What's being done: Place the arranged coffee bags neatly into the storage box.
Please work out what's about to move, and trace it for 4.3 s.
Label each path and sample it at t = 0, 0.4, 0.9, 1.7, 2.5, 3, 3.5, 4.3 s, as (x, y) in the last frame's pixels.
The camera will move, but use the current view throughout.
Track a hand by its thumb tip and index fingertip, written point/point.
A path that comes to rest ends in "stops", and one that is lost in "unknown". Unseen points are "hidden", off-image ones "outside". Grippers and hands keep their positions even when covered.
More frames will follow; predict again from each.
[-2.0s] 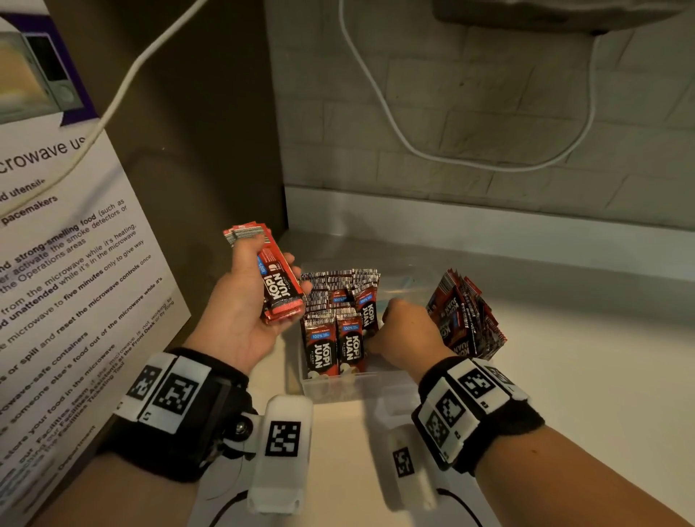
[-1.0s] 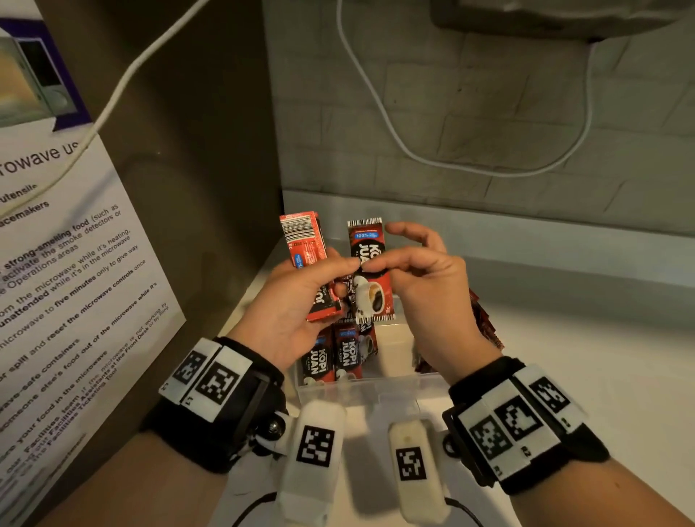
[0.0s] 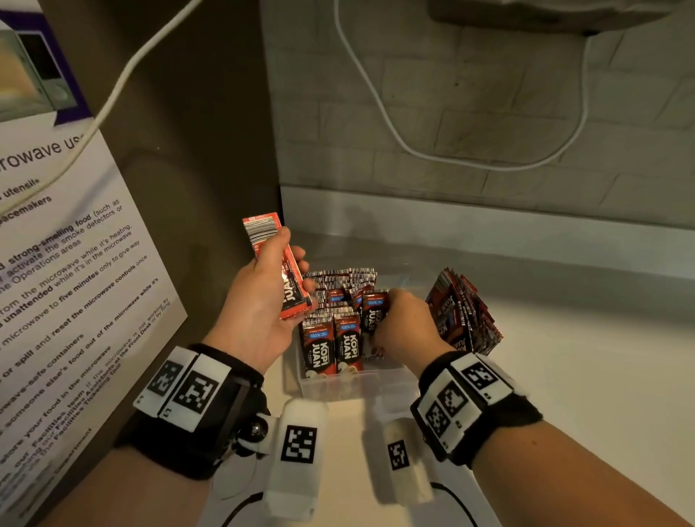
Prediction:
small stack of red coffee sachets: (279, 266) (280, 268) (281, 269) (269, 272) (275, 267) (276, 267) (294, 270) (321, 273)
red Kopi Juan coffee sachet: (375, 315) (367, 310) (365, 309) (367, 312) (367, 317) (365, 327) (368, 337) (368, 337)
left hand: (291, 225)/(306, 248) (289, 227)/(308, 251) (290, 228)/(309, 252) (275, 234)/(296, 255) (277, 234)/(302, 250) (279, 236)/(305, 251) (305, 241)/(324, 253) (370, 283)/(357, 264)
right hand: (384, 325)/(378, 311) (358, 322)/(364, 313) (361, 326)/(363, 310) (363, 328)/(367, 308) (363, 334)/(370, 308) (354, 339)/(365, 309) (367, 308)/(380, 284) (376, 269)/(360, 253)

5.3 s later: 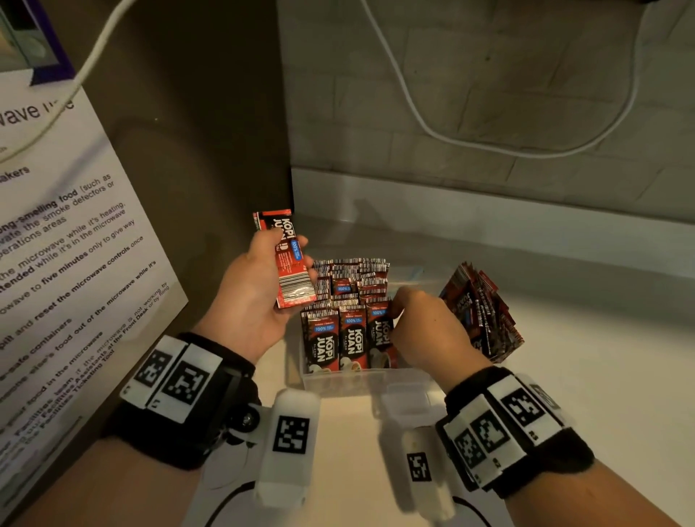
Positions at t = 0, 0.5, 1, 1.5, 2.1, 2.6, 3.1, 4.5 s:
small stack of red coffee sachets: (287, 259) (302, 265) (308, 267) (313, 263) (277, 251) (289, 258) (272, 257) (278, 262)
red Kopi Juan coffee sachet: hidden (314, 264) (339, 271) (361, 261) (370, 260) (415, 267) (380, 332) (377, 309)
left hand: (281, 227)/(311, 240) (314, 235)/(320, 243) (344, 246)/(343, 242) (360, 247)/(360, 243) (337, 238)/(310, 228) (328, 228)/(319, 236) (306, 223)/(297, 232) (311, 230)/(301, 239)
right hand: (399, 320)/(390, 311) (384, 316)/(395, 301) (350, 250)/(366, 248) (377, 267)/(353, 259) (399, 250)/(387, 234) (403, 269)/(417, 242) (376, 352)/(391, 315) (378, 316)/(377, 306)

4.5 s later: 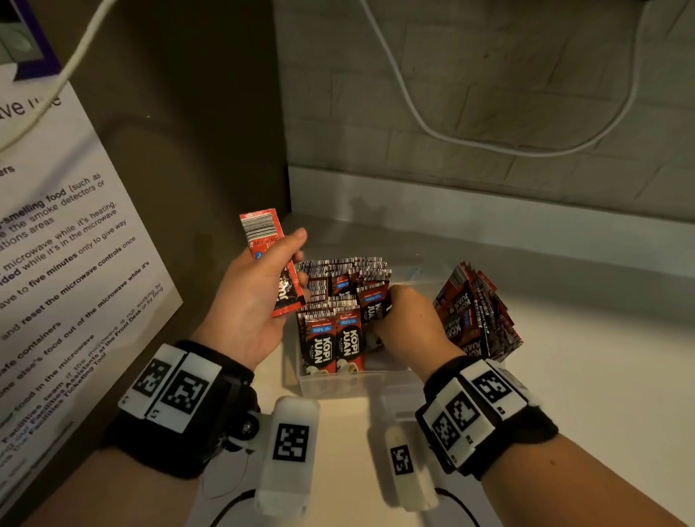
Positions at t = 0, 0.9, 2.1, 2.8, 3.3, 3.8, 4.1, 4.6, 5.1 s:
small stack of red coffee sachets: (274, 263) (274, 261) (306, 268) (310, 262) (308, 263) (327, 265) hidden hidden hidden
red Kopi Juan coffee sachet: (375, 310) (370, 313) (377, 340) (377, 340) hidden hidden hidden hidden hidden
red Kopi Juan coffee sachet: hidden hidden (318, 268) (366, 262) (390, 309) (377, 339) (379, 342) (379, 342) hidden
red Kopi Juan coffee sachet: hidden hidden hidden hidden hidden hidden (356, 246) (390, 242) (392, 322)
left hand: (307, 230)/(297, 239) (307, 228)/(298, 237) (325, 240)/(330, 237) (360, 259)/(340, 243) (311, 233)/(335, 241) (325, 244)/(329, 239) (342, 251)/(347, 238) (361, 260)/(355, 228) (375, 281)/(360, 217)
right hand: (376, 316)/(374, 306) (359, 331)/(375, 302) (381, 268)/(398, 256) (389, 268)/(368, 255) (404, 309)/(400, 318) (399, 340)/(395, 337) (393, 233)/(382, 259) (409, 240)/(433, 224) (388, 346)/(387, 322)

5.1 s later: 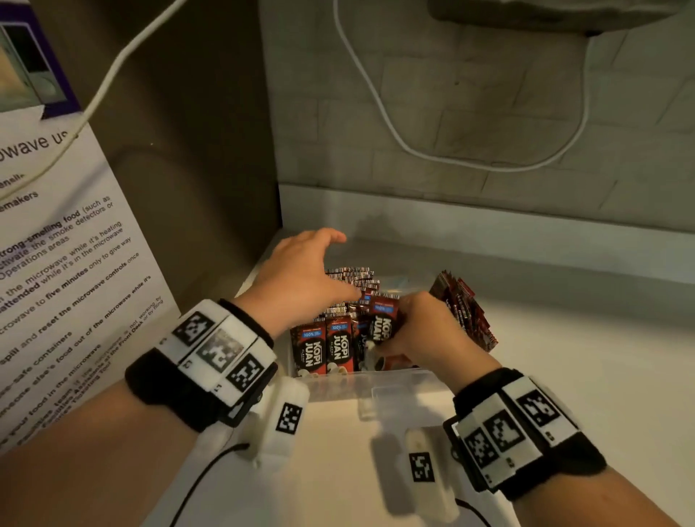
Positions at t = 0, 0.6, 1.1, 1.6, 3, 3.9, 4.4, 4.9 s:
red Kopi Juan coffee sachet: (380, 327) (369, 333) (372, 324) (371, 318) (364, 323) (365, 337) (370, 321) (370, 321)
left hand: (362, 288)/(346, 230) (361, 327)/(350, 254) (336, 282)/(339, 276) (351, 280)/(349, 284) (358, 299)/(351, 290) (349, 294)/(336, 261) (372, 255)/(367, 221) (484, 377)/(436, 295)
right hand: (377, 349)/(375, 327) (362, 365)/(372, 347) (367, 338)/(372, 320) (363, 329)/(364, 306) (360, 332)/(354, 314) (351, 345)/(349, 324) (385, 272)/(404, 252) (442, 265)/(434, 252)

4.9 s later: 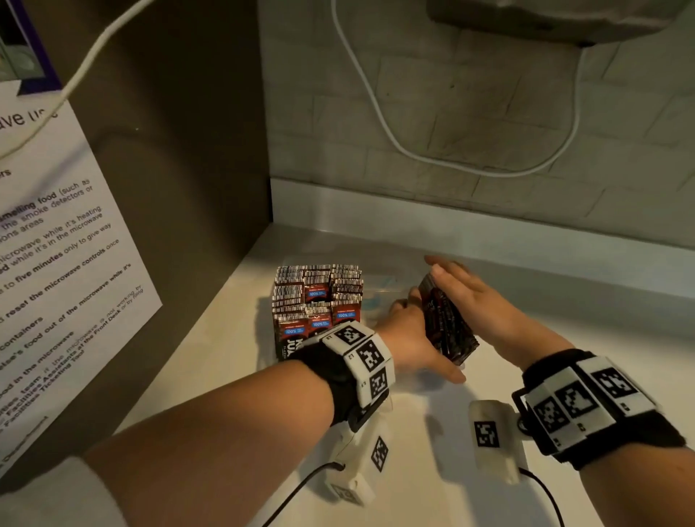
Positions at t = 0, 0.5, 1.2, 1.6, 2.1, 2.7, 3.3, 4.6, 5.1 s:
loose pile of dark red coffee sachets: (446, 321) (449, 323) (449, 332) (445, 333) (442, 333) (442, 333) (444, 341) (454, 351) (473, 324)
handful of red coffee sachets: hidden hidden hidden hidden hidden hidden (419, 298) (419, 296) (417, 277)
left hand: (464, 379)/(422, 296) (470, 376)/(423, 298) (435, 353)/(426, 305) (428, 346)/(425, 306) (424, 339)/(424, 307) (430, 342)/(430, 312) (423, 322)/(426, 307) (435, 314)/(431, 307) (435, 292)/(431, 279)
right hand: (428, 266)/(421, 253) (451, 340)/(421, 273) (434, 337)/(423, 282) (429, 327)/(423, 278) (433, 320)/(429, 273) (439, 315)/(425, 274) (436, 306)/(429, 285) (429, 318)/(431, 275) (438, 293)/(449, 250)

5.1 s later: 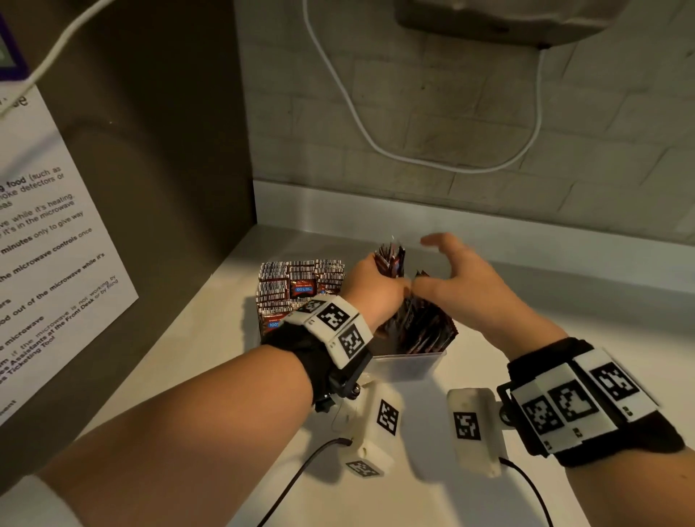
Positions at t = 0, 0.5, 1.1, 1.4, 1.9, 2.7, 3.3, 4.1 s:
handful of red coffee sachets: (390, 266) (324, 256) (295, 258) (294, 256) (284, 253) (258, 249) (247, 240) (276, 218)
red Kopi Juan coffee sachet: hidden hidden (311, 243) (317, 242) (332, 241) (367, 265) (355, 287) (352, 303)
left hand: (407, 280)/(404, 268) (359, 249)/(363, 262) (322, 233)/(334, 238) (324, 231)/(336, 239) (331, 245)/(315, 231) (286, 218)/(283, 225) (261, 197)/(274, 223) (301, 175)/(310, 198)
right hand: (407, 278)/(418, 238) (307, 298)/(347, 261) (307, 266)/(323, 270) (313, 266)/(327, 264) (337, 263)/(340, 265) (378, 278)/(378, 272) (361, 301)/(359, 300) (301, 226)/(331, 210)

